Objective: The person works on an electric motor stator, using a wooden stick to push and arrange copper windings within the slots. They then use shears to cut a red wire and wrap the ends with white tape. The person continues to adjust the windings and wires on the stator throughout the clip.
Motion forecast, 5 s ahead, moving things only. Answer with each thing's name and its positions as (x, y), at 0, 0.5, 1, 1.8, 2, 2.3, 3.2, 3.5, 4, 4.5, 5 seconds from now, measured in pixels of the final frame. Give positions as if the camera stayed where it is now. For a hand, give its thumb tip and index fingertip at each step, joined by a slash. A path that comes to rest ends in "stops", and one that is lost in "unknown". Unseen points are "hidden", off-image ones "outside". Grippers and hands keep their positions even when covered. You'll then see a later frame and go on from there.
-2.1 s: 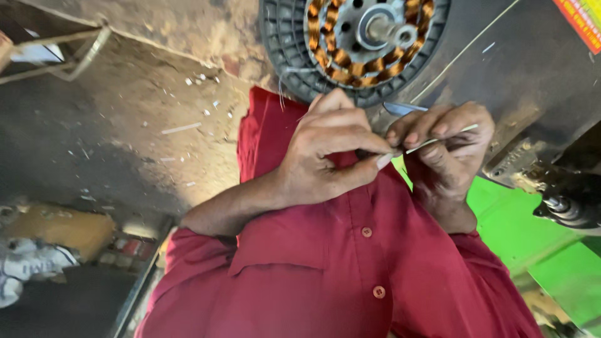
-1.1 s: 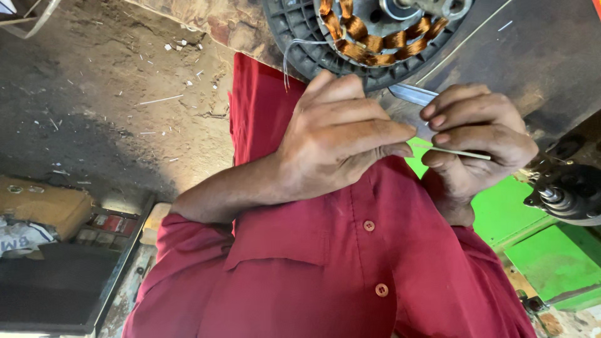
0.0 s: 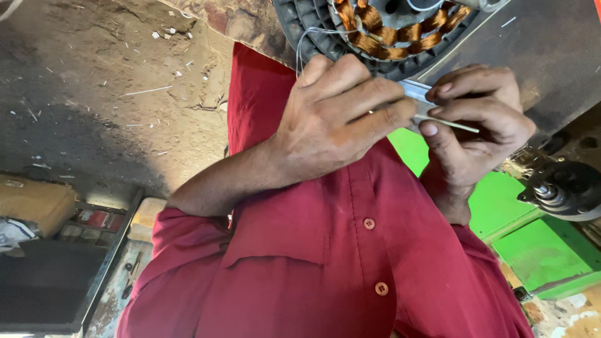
copper-wound stator with steel shaft: (402, 14) (402, 14) (402, 14) (402, 14) (402, 14) (402, 14) (402, 14) (397, 5) outside stops
black plastic wire spool: (377, 23) (377, 23) (377, 23) (377, 23) (377, 23) (377, 23) (377, 23) (387, 15) outside stops
thin pale insulating sleeve: (448, 123) (443, 118) (419, 114) (374, 115) (363, 117) (363, 114) (362, 108) hidden hidden hidden hidden
thin pale insulating sleeve: hidden hidden hidden hidden hidden hidden hidden hidden hidden outside (436, 98)
left hand: (391, 119)/(407, 106) (386, 106)/(411, 89) (377, 104)/(400, 90) (389, 129)/(375, 124) (381, 125)/(371, 118) (378, 144)/(364, 116) (218, 107)/outside (322, 151)/(303, 44) (339, 101)/(364, 90) (365, 109)/(387, 114) (384, 125)/(389, 120)
right hand: (422, 124)/(436, 112) (413, 114)/(429, 103) (410, 122)/(422, 101) (353, 211)/(368, 179) (363, 215)/(368, 180) (382, 175)/(390, 138) (404, 126)/(478, 87) (405, 104)/(478, 14) (375, 105)/(384, 98) outside (431, 106)/(436, 94)

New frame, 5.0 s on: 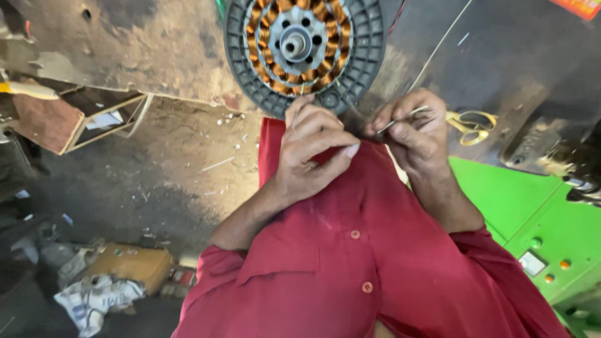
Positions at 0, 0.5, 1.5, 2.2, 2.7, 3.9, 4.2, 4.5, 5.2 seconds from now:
thin pale insulating sleeve: (402, 119) (391, 121) (394, 132) (383, 123) hidden hidden hidden hidden hidden
left hand: (355, 148)/(353, 143) (357, 144)/(353, 137) (352, 136)/(351, 131) (345, 125)/(352, 114) (343, 120)/(350, 113) (268, 133)/(251, 115) (281, 115)/(304, 100) (206, 197)/(214, 196) (260, 111)/(175, 58)
right hand: (398, 126)/(403, 116) (388, 131)/(391, 121) (380, 141)/(387, 128) (366, 129)/(382, 117) (407, 153)/(407, 145) (298, 133)/(281, 118) (404, 113)/(401, 116) outside outside

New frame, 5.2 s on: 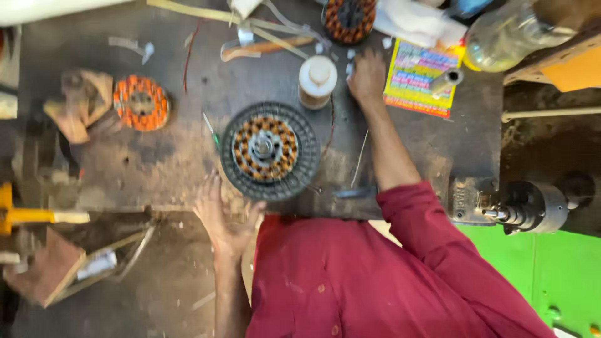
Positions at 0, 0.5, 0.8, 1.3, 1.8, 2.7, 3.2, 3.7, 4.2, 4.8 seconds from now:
copper-wound stator with steel shaft: (264, 147) (264, 147) (264, 147) (260, 158) (241, 159) (238, 147) (233, 146) (247, 136) (282, 140) (302, 136)
black plastic wire spool: (269, 151) (269, 151) (269, 151) (269, 151) (258, 154) (259, 143) (258, 141) (269, 142) (293, 146) (293, 146)
small white paper piece: hidden hidden (352, 78) (350, 114) (320, 163) hidden hidden hidden hidden hidden
left hand: (261, 200)/(218, 175) (306, 202)/(270, 158) (303, 195)/(268, 152) (291, 189)/(251, 142) (298, 188)/(263, 147) (295, 182)/(266, 138) (293, 184)/(264, 141) (295, 190)/(264, 149) (295, 200)/(269, 153) (300, 198)/(274, 150)
right hand: (358, 68)/(356, 58) (353, 53)/(352, 50) (349, 63)/(354, 47) (352, 119)/(357, 110) (323, 166)/(324, 159) (314, 164)/(311, 157) (319, 167)/(319, 157) (315, 169)/(313, 161) unknown

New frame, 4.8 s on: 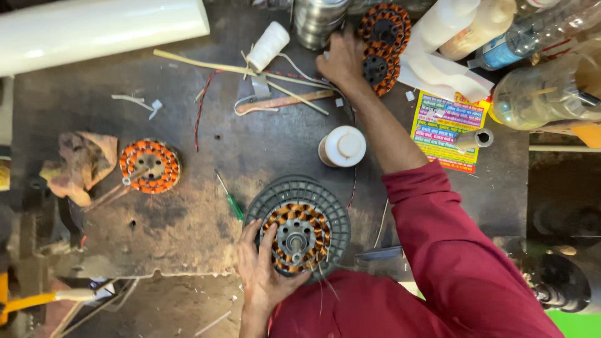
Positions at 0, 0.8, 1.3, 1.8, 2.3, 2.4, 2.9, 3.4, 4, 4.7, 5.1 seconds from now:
copper-wound stator with steel shaft: (295, 238) (288, 232) (283, 215) (272, 214) (261, 218) (263, 215) (267, 219) (267, 217) (275, 197) stops
brass-handled shears: (387, 253) (387, 253) (387, 253) (387, 253) (387, 253) (387, 253) (387, 253) (387, 253) (387, 253) (423, 254) (391, 232)
white insulation paper strip: hidden hidden hidden hidden hidden hidden hidden hidden (363, 256) (356, 202) (362, 206)
left hand: (306, 267)/(273, 222) (306, 253)/(269, 212) (307, 246)/(265, 211) (302, 252)/(257, 219) (295, 253)/(252, 218) (295, 254)/(252, 219) (296, 254)/(255, 218) (295, 252)/(255, 215) (371, 267)/(361, 236) (366, 204)/(362, 196) (370, 206)/(367, 199)
right hand: (324, 59)/(330, 47) (316, 15)/(316, 14) (414, 176)/(421, 172) (449, 51)/(456, 24) (435, 28)/(438, 31) (449, 27)/(454, 22) (464, 26)/(464, 21) (450, 31)/(462, 16) (383, 241)/(379, 230) (431, 278)/(437, 280) (395, 257)/(401, 252)

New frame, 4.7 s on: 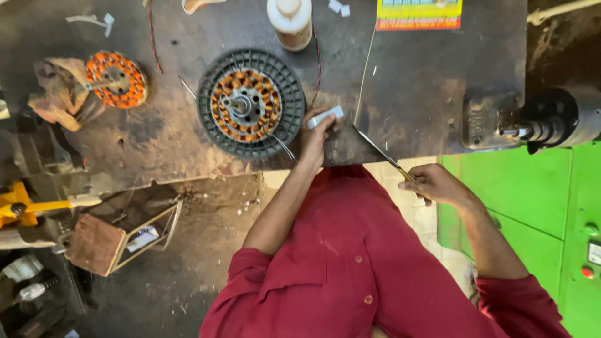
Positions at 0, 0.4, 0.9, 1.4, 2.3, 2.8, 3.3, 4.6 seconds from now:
copper-wound stator with steel shaft: (245, 105) (245, 105) (245, 105) (245, 105) (245, 105) (245, 105) (245, 105) (241, 148)
brass-handled shears: (396, 165) (365, 147) (393, 135) (320, 132) stops
white insulation paper strip: (325, 117) (332, 119) (305, 117) stops
twisted red and black wire: (318, 70) (318, 70) (318, 70) (318, 70) (295, 82) (341, 212) (298, 203) (213, 165)
left hand: (334, 117)/(331, 111) (339, 120)/(336, 114) (342, 135)/(314, 109) (233, 189)/(209, 174) (239, 235)/(235, 233) (293, 249)/(286, 246) (242, 246)/(242, 244) (197, 166)/(195, 159)
right hand: (403, 184)/(410, 187) (368, 170)/(375, 165) (387, 155)/(402, 151) (301, 148)/(291, 108) (352, 117)/(343, 111) (399, 189)/(392, 192) (386, 163)/(375, 148) (269, 136)/(243, 137)

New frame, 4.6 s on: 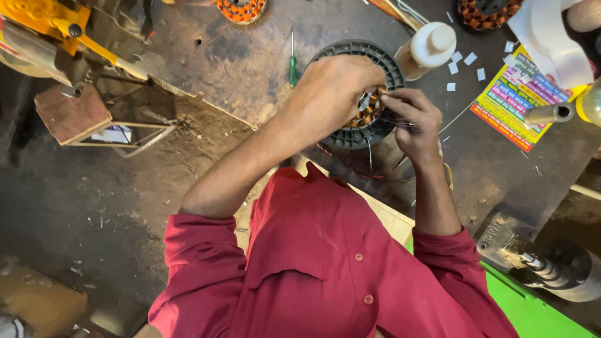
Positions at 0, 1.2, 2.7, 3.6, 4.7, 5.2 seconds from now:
copper-wound stator with steel shaft: (364, 105) (296, 80) stops
brass-handled shears: (437, 138) (437, 138) hidden hidden (304, 169) (311, 163)
twisted red and black wire: (387, 101) (383, 145) hidden (306, 107) (276, 165) (273, 172)
left hand: (366, 92)/(374, 83) (348, 100)/(356, 64) (333, 119)/(333, 104) (316, 131)/(320, 110) (269, 197)/(275, 181) (267, 195)/(274, 180)
right hand: (401, 111)/(386, 96) (410, 121)/(435, 95) (237, 217)/(225, 194) (250, 213)/(246, 196) (314, 206)/(317, 199) (317, 202)/(319, 196)

